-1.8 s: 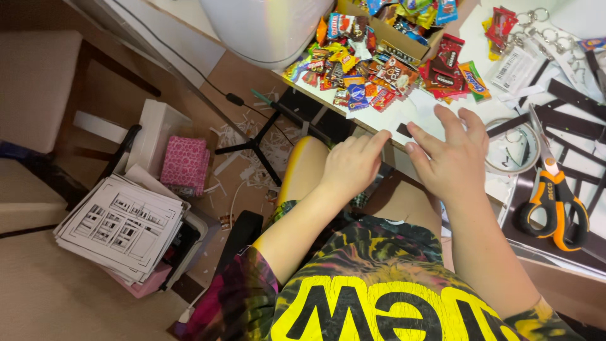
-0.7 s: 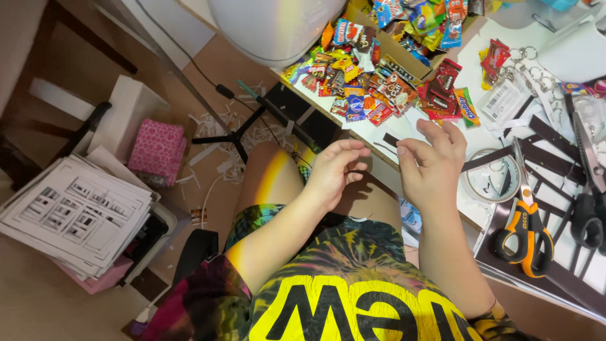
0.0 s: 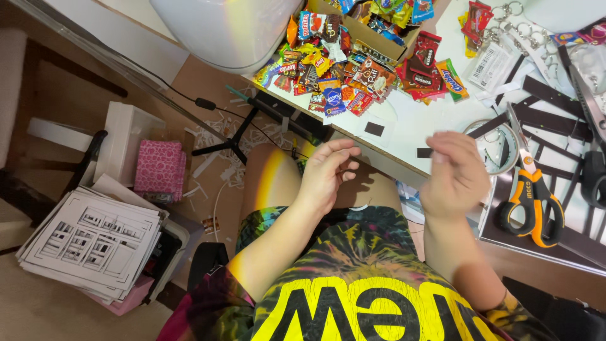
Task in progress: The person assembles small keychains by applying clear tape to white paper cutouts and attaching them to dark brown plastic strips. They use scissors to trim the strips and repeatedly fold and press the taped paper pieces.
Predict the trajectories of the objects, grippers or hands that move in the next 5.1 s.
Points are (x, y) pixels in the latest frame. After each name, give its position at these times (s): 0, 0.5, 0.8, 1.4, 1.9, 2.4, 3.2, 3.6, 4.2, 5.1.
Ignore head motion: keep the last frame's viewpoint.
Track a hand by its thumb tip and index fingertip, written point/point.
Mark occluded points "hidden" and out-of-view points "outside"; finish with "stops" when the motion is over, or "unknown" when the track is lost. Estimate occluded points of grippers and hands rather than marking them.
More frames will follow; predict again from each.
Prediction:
small dark brown strip piece with white backing: (424, 152) (424, 152) (418, 156) (406, 168) (375, 187) (372, 191) (402, 171) (396, 178) (371, 204) (354, 170)
roll of white tape: (491, 146) (491, 146) (491, 146) (491, 146) (491, 146) (491, 146) (491, 146) (491, 146) (491, 146) (504, 131)
left hand: (347, 152)/(352, 143) (359, 166)/(364, 158) (336, 164)/(342, 155) (352, 176)/(357, 165) (367, 187)/(370, 179) (363, 190)/(369, 184) (377, 220)/(384, 212) (359, 202)/(350, 204) (367, 204)/(371, 199) (346, 174)/(345, 170)
right hand: (436, 150)/(431, 146) (435, 174)/(442, 161) (419, 168)/(423, 155) (409, 169)/(407, 166) (382, 190)/(384, 180) (375, 198)/(379, 194) (414, 168)/(407, 177) (403, 180)/(404, 184) (374, 205)/(373, 201) (516, 134)/(514, 140)

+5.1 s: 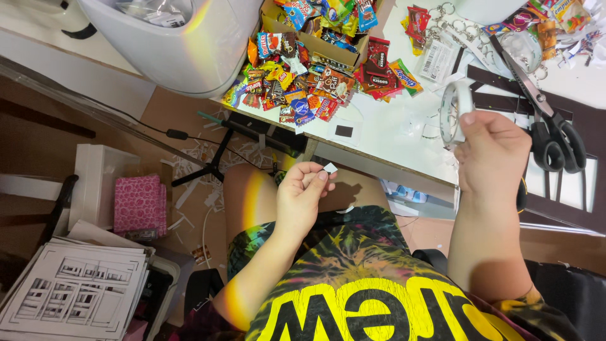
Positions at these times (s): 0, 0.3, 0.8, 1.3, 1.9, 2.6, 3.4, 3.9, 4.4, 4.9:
small dark brown strip piece with white backing: (329, 169) (325, 169) (342, 182) (342, 179) (342, 180) (342, 181) (341, 182) (340, 191) stops
roll of white tape: (455, 112) (460, 106) (391, 154) (411, 135) (387, 152) (387, 158) (393, 168) (377, 161) (379, 164) (384, 166)
left hand: (323, 175)/(322, 171) (319, 176)/(318, 176) (337, 187)/(334, 185) (336, 184)/(333, 180) (337, 187)/(339, 168) (338, 190)/(339, 168) (340, 189)/(334, 163) (348, 196)/(344, 185) (335, 187)/(340, 183) (336, 187)/(343, 184)
right hand: (467, 113)/(466, 119) (474, 119)/(473, 134) (374, 190)/(382, 178) (377, 160)/(384, 151) (348, 181)/(360, 173) (349, 179)/(357, 177) (347, 178)/(354, 177) (344, 193)/(348, 180) (344, 188)/(347, 181) (348, 193)/(354, 185)

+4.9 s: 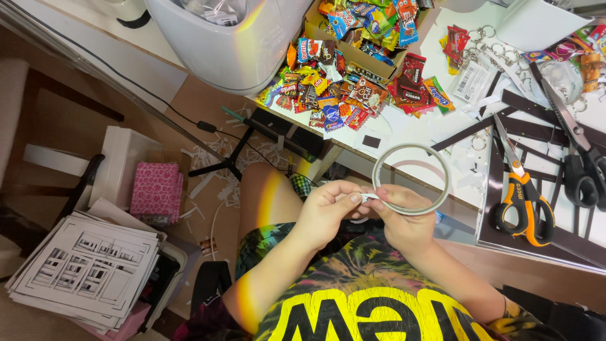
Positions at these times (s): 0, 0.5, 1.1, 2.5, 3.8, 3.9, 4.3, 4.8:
small dark brown strip piece with white backing: (365, 197) (371, 198) (369, 194) (386, 209) (363, 200) (366, 203) (358, 208) (361, 205)
roll of white tape: (411, 179) (418, 170) (417, 168) (437, 149) (482, 154) stops
left hand: (359, 195)/(366, 192) (368, 194)/(373, 191) (364, 191)/(371, 187) (381, 204)/(386, 200) (356, 191)/(361, 169) (360, 195)/(365, 169) (354, 192)/(364, 178) (353, 195)/(351, 206)
right hand: (370, 202)/(378, 195) (390, 196)/(389, 182) (399, 192)/(394, 177) (423, 174)/(411, 161) (385, 185)/(393, 176) (361, 211)/(365, 201) (350, 211)/(358, 230) (360, 206)/(361, 223)

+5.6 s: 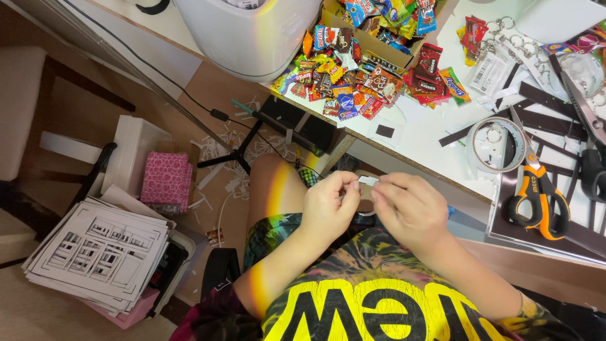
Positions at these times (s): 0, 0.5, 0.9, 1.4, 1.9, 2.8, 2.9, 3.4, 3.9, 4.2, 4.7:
small dark brown strip piece with white backing: (367, 181) (366, 188) (366, 190) (368, 189) (373, 193) (376, 199) (375, 196) (368, 190) (369, 192) (370, 196) (358, 175)
left hand: (355, 183)/(358, 185) (363, 192)/(365, 194) (364, 195)/(365, 197) (366, 194)/(367, 195) (367, 195)/(370, 196) (367, 197)/(369, 198) (367, 195)/(368, 196) (364, 191)/(365, 193) (366, 195)/(367, 197) (369, 196)/(369, 199) (348, 181)/(353, 179)
right hand: (373, 191)/(374, 185) (370, 192)/(370, 190) (371, 195)/(369, 194) (373, 194)/(370, 193) (379, 191)/(376, 192) (374, 198)/(372, 194) (377, 195)/(372, 189) (374, 190)/(369, 188) (374, 196)/(371, 194) (373, 197)/(374, 198) (390, 183)/(386, 195)

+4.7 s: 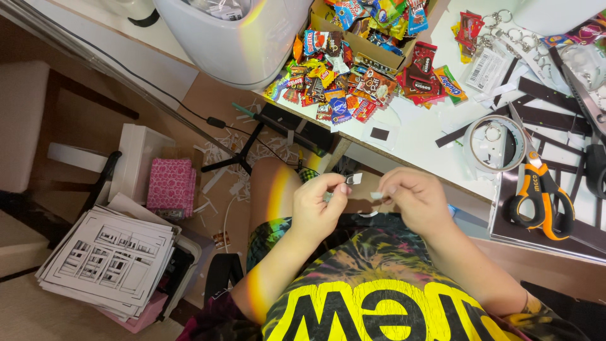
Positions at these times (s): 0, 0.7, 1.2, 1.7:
small dark brown strip piece with white backing: (353, 179) (377, 190) (376, 175) (380, 163)
left hand: (344, 185)/(349, 183) (365, 191)/(369, 188) (363, 177)/(367, 181) (367, 165)/(373, 167)
right hand: (387, 185)/(383, 197) (388, 184)/(383, 193) (383, 183)/(386, 171) (383, 167)/(389, 157)

